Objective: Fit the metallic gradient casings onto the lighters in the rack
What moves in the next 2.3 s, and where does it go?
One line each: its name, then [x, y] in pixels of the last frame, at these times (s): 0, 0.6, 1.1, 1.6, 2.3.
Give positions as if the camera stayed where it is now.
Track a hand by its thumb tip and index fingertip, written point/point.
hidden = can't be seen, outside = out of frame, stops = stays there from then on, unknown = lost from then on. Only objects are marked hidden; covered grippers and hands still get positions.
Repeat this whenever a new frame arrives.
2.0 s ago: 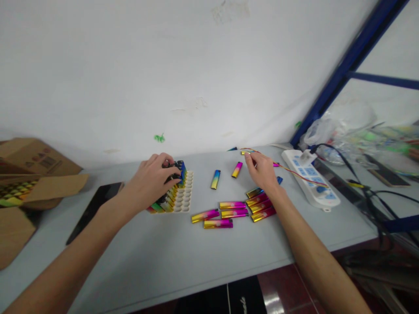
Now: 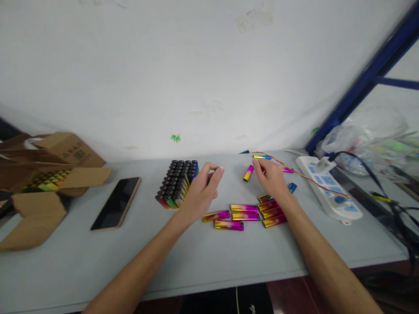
blue and gold lighter: [211, 175] [190, 182] [190, 184] hidden hidden
left hand: [222, 168]/[218, 179] [197, 181]/[197, 181] [194, 182]/[194, 184] [225, 179]/[226, 173] [258, 164]/[263, 164]
right hand: [252, 161]/[258, 174] [252, 160]/[259, 174] [253, 160]/[259, 173] [296, 145]/[295, 163] [308, 143]/[300, 162]

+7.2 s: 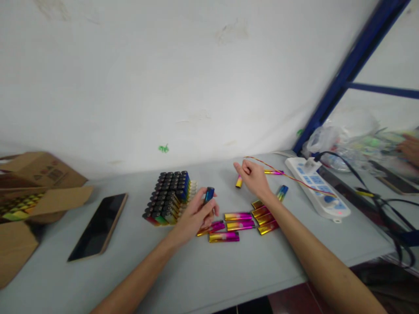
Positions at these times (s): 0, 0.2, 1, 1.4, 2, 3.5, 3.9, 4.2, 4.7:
blue and gold lighter: [208, 197] [203, 206] [199, 199] [177, 197] [177, 206] hidden hidden hidden hidden
blue and gold lighter: [243, 171] [243, 171] [243, 171] [243, 171] [243, 171] [241, 175] [217, 184] [198, 195] [196, 201]
pink and gold lighter: [240, 181] [240, 181] [240, 181] [240, 181] [240, 181] [236, 198] stops
left hand: [220, 198]/[216, 200] [208, 191]/[209, 210] [206, 189]/[207, 197] [189, 195]/[186, 193] [185, 201]/[186, 200] [239, 178]/[242, 178] [226, 190]/[220, 187] [207, 188]/[202, 208] [207, 196]/[198, 211]
right hand: [232, 164]/[248, 175] [234, 165]/[248, 177] [234, 166]/[248, 178] [234, 165]/[250, 177] [239, 162]/[253, 175] [272, 148]/[266, 166] [265, 151]/[264, 171] [256, 155]/[262, 174] [252, 156]/[260, 175]

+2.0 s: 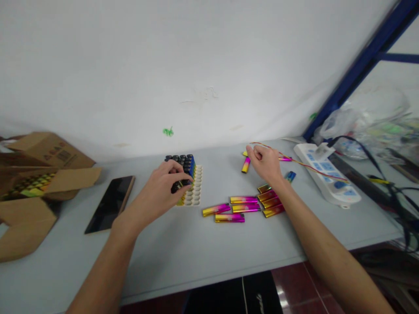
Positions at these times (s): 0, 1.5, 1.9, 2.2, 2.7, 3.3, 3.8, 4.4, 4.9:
blue and gold lighter: [248, 154] [247, 160] [224, 166] [205, 177] [202, 183] [201, 178] [186, 174] [184, 189] hidden
pink and gold lighter: [246, 165] [242, 182] stops
left hand: [191, 183]/[192, 182] [245, 162]/[248, 163] [233, 172]/[226, 170] [214, 170]/[208, 190] [213, 179]/[204, 193] [216, 170]/[209, 183] [191, 172]/[190, 171] [188, 186]/[190, 186] [251, 209]/[258, 195]
right hand: [246, 145]/[261, 159] [283, 131]/[274, 151] [275, 134]/[272, 156] [265, 138]/[270, 159] [260, 139]/[268, 160] [259, 140]/[266, 160] [258, 140]/[266, 160] [264, 137]/[270, 158] [318, 124]/[304, 146]

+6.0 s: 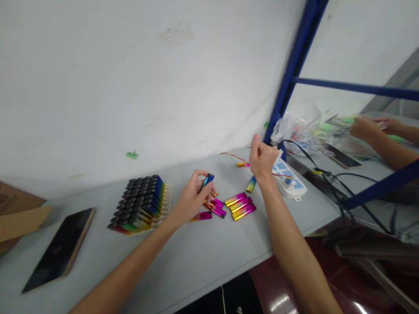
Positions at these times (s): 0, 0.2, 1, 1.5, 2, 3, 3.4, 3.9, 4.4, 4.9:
blue and gold lighter: [206, 183] [180, 199] [169, 207] [136, 212] [140, 221] hidden hidden hidden hidden hidden
blue and gold lighter: [251, 184] [251, 184] [251, 184] [251, 184] [251, 184] [251, 184] [253, 181] [213, 177] [165, 205] [166, 208]
left hand: [216, 184]/[211, 179] [187, 185]/[190, 196] [175, 188]/[182, 202] [150, 209]/[153, 206] [147, 217]/[151, 218] [186, 200]/[188, 197] [255, 181]/[251, 176] [222, 179]/[220, 177] [175, 192]/[174, 212] [172, 189]/[181, 201]
right hand: [254, 136]/[254, 157] [238, 142]/[244, 163] [215, 156]/[228, 172] [217, 154]/[229, 170] [217, 153]/[229, 170] [264, 133]/[257, 155] [264, 135]/[255, 155] [254, 138]/[252, 160] [224, 151]/[236, 170] [213, 159]/[225, 175]

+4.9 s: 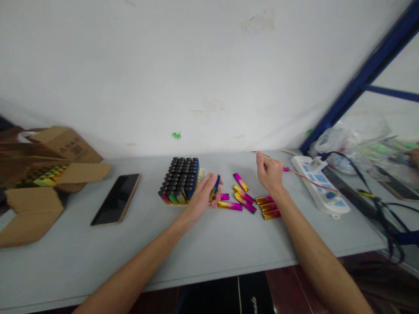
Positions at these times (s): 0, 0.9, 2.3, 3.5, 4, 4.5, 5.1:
blue and gold lighter: [215, 188] [188, 197] hidden hidden hidden hidden hidden
pink and gold lighter: [221, 197] [221, 197] [215, 190] [216, 164] [203, 164] stops
left hand: [219, 172]/[220, 186] [196, 198]/[194, 197] [222, 177]/[218, 197] [224, 158]/[220, 162] [205, 164]/[205, 166] [204, 164]/[205, 167] [228, 182]/[228, 177]
right hand: [258, 154]/[264, 172] [261, 151]/[265, 170] [282, 146]/[283, 167] [272, 147]/[275, 169] stops

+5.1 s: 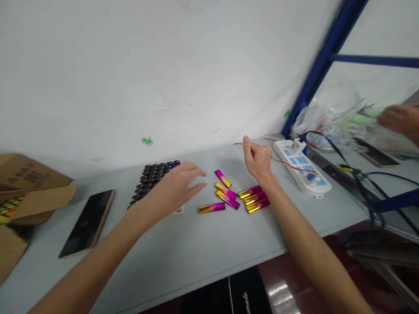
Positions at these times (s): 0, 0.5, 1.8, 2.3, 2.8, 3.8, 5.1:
pink and gold lighter: [211, 208] [205, 199] [191, 185] [177, 169] [178, 170] [180, 170] [176, 172]
pink and gold lighter: [228, 200] [228, 200] [228, 200] [228, 200] [228, 200] [228, 200] [193, 192]
left hand: [205, 184]/[206, 178] [212, 200]/[210, 197] [199, 182]/[201, 184] [179, 167]/[180, 166] [180, 168]/[182, 171] [182, 168]/[184, 166] [204, 190]/[202, 199]
right hand: [243, 138]/[251, 158] [241, 139]/[251, 159] [236, 143]/[246, 162] [236, 143]/[245, 162] [237, 142]/[247, 161] [240, 139]/[248, 159] [240, 140]/[252, 160]

